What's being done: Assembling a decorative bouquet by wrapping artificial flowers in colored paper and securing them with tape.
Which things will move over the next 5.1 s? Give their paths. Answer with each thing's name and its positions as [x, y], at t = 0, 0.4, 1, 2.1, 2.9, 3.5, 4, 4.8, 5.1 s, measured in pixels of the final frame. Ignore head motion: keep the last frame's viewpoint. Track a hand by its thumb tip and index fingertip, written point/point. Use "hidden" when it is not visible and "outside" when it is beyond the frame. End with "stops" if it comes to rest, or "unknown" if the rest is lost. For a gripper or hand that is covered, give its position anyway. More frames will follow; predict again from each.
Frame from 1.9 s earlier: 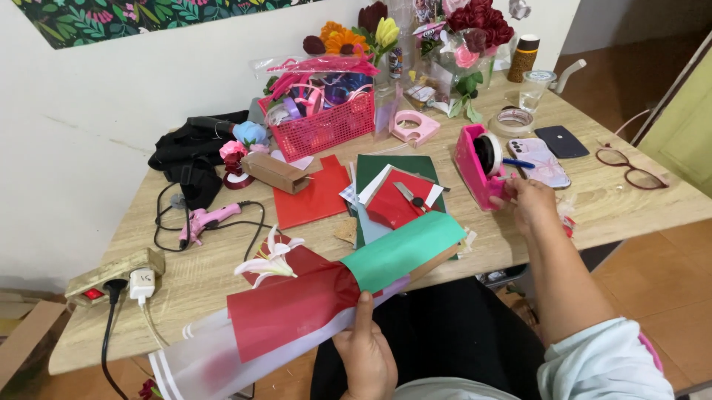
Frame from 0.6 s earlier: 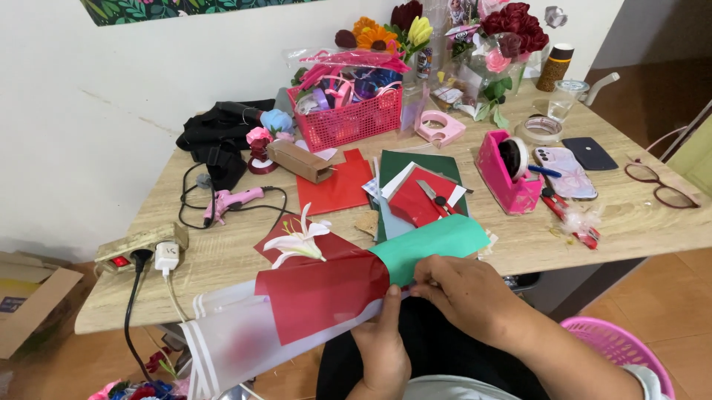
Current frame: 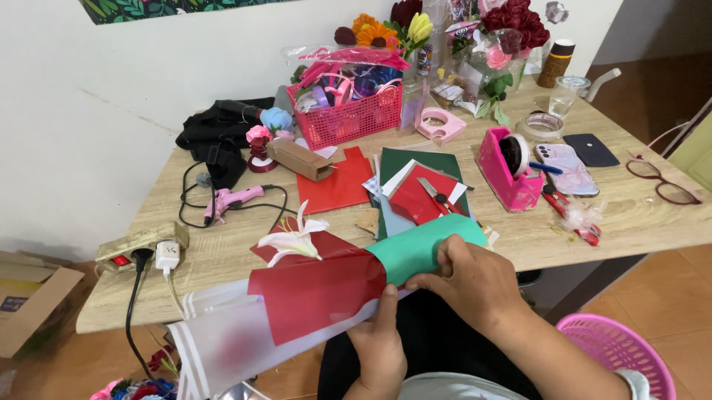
paper-wrapped flower bouquet: [334, 289] [321, 267] [327, 260] [317, 227] [310, 265] [315, 271] [300, 285] [284, 292] [281, 294]
left hand: [388, 287]/[357, 271] [366, 277]/[336, 259] [362, 271]/[342, 253] [436, 291]/[422, 262] [436, 293]/[418, 251] [433, 296]/[402, 258] [419, 289]/[393, 260] [401, 288]/[371, 266] [401, 291]/[373, 269]
right hand: [410, 283]/[451, 269] [462, 277]/[486, 247] [454, 278]/[441, 262] [435, 290]/[447, 252] [453, 283]/[446, 270] [451, 290]/[443, 279] [445, 297]/[437, 285] [523, 168]/[538, 183] [534, 165]/[537, 183]

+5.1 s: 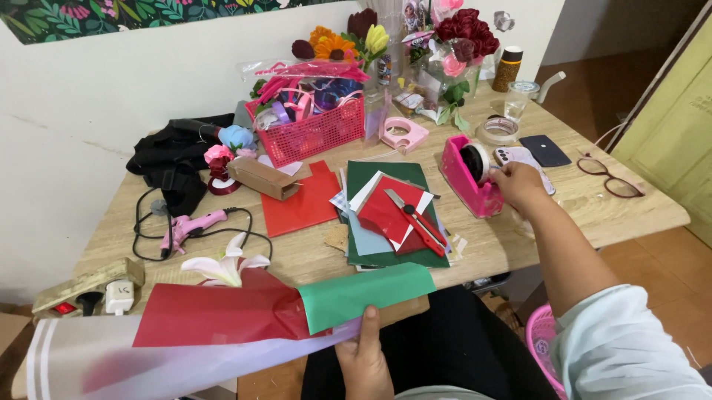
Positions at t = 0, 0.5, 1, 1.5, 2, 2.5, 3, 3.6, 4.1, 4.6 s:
paper-wrapped flower bouquet: [245, 324] [234, 334] [234, 334] [237, 332] [238, 337] [255, 350] [265, 348] [260, 350] [250, 314] [287, 275]
left hand: [371, 307]/[342, 286] [359, 309]/[328, 290] [363, 308]/[335, 287] [368, 308]/[332, 287] [365, 305]/[338, 287] [382, 315]/[361, 293] [391, 320]/[373, 296] [389, 319]/[375, 301] [368, 299]/[340, 278] [365, 310]/[374, 278]
right hand: [491, 167]/[495, 184] [492, 182]/[498, 193] [495, 187]/[494, 193] [495, 187]/[494, 190] [462, 214]/[460, 213] [434, 308]/[419, 297] [427, 324]/[409, 265] [411, 309]/[432, 265] [408, 328]/[401, 307] [412, 304]/[417, 274]

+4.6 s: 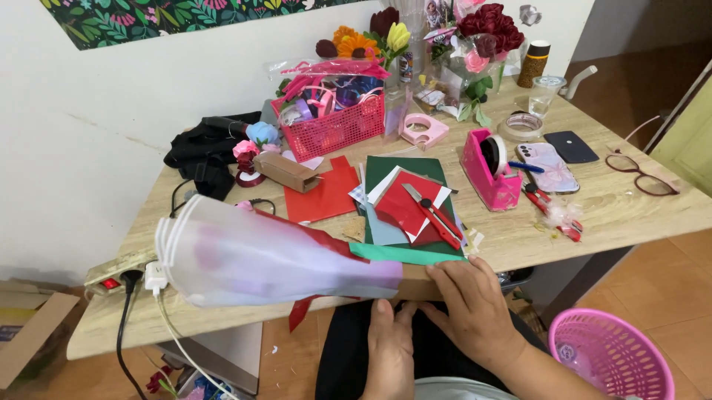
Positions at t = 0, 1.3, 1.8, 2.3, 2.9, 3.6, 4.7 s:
paper-wrapped flower bouquet: [306, 264] [310, 247] [277, 280] [281, 277] [280, 275] [275, 282] [305, 245]
left hand: [378, 301]/[389, 272] [415, 300]/[402, 278] [398, 301]/[373, 276] [397, 302]/[377, 281] [401, 300]/[382, 279] [402, 298]/[379, 278] [404, 292]/[388, 276]
right hand: [425, 298]/[431, 268] [449, 322]/[430, 264] [506, 169]/[509, 180] [510, 167]/[509, 176] [510, 183]/[506, 186] [436, 301]/[431, 298] [414, 344]/[418, 266]

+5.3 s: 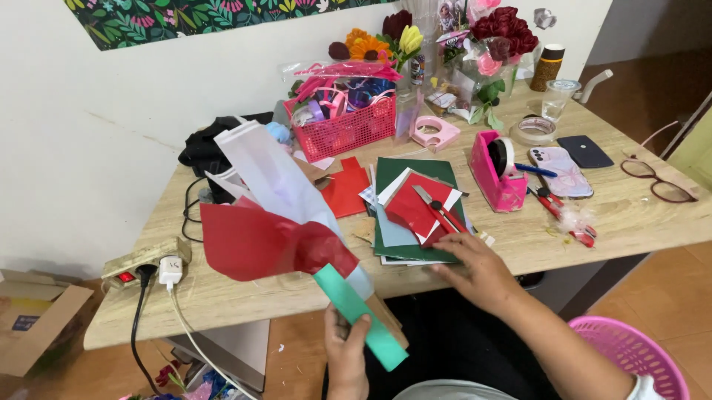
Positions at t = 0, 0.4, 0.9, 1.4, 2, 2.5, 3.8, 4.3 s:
paper-wrapped flower bouquet: [303, 239] [324, 256] [344, 258] [346, 259] [350, 255] [369, 247] [352, 242] [341, 240]
dark red wrapping sheet: [416, 207] [420, 199] [445, 191] [403, 304] [400, 303] [430, 307] [461, 293] [465, 370]
left hand: [366, 317]/[350, 299] [352, 340]/[364, 323] [367, 335]/[394, 317] [373, 327]/[399, 309] [386, 334]/[404, 321] [412, 340]/[407, 304] [391, 307]/[343, 291] [464, 358]/[428, 297]
right hand: [435, 273]/[431, 247] [441, 231]/[441, 233] [476, 183]/[478, 190] [417, 373]/[429, 368] [416, 360]/[409, 345] [430, 345]/[442, 272] [475, 287]/[478, 243] [464, 359]/[445, 358]

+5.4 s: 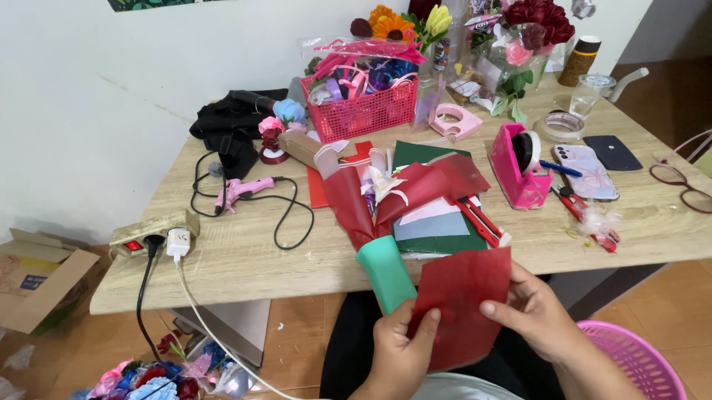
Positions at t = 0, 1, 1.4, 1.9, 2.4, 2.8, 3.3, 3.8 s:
paper-wrapped flower bouquet: [376, 222] [376, 222] [376, 222] [376, 222] [376, 222] [374, 231] [408, 245] [443, 246]
dark red wrapping sheet: [461, 306] [446, 245] [419, 262] [423, 259] [452, 259] [487, 232] [488, 230] [520, 244]
left hand: [437, 313]/[443, 306] [445, 307]/[443, 308] [435, 302]/[439, 305] [436, 306]/[437, 303] [434, 307]/[420, 288] [409, 282]/[350, 255] [446, 319]/[374, 279] [469, 343]/[411, 281]
right hand: [483, 306]/[481, 264] [486, 289]/[482, 275] [466, 312]/[461, 295] [464, 317]/[461, 281] [462, 298]/[461, 291] [483, 265]/[487, 259] [473, 262]/[479, 266] [477, 282]/[482, 265]

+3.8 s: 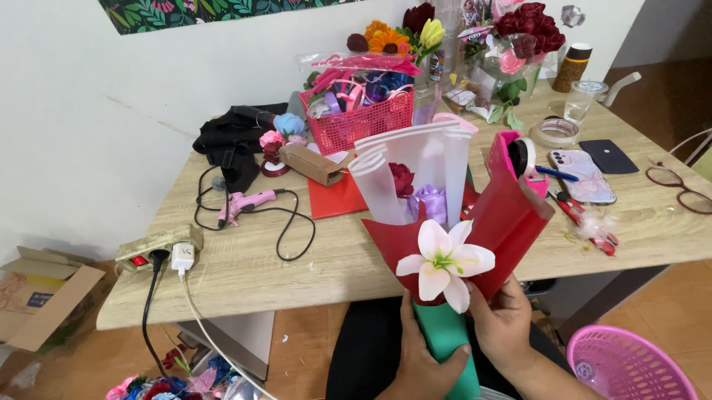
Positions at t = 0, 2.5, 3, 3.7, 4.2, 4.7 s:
paper-wrapped flower bouquet: [432, 250] [412, 249] [420, 278] [422, 265] [419, 263] [422, 268]
dark red wrapping sheet: [512, 247] hidden hidden [539, 282] [525, 288] [530, 304]
left hand: [466, 347]/[407, 287] [445, 310]/[403, 264] [450, 322]/[433, 281] [456, 319]/[420, 275] [453, 314]/[410, 268] [457, 322]/[415, 272]

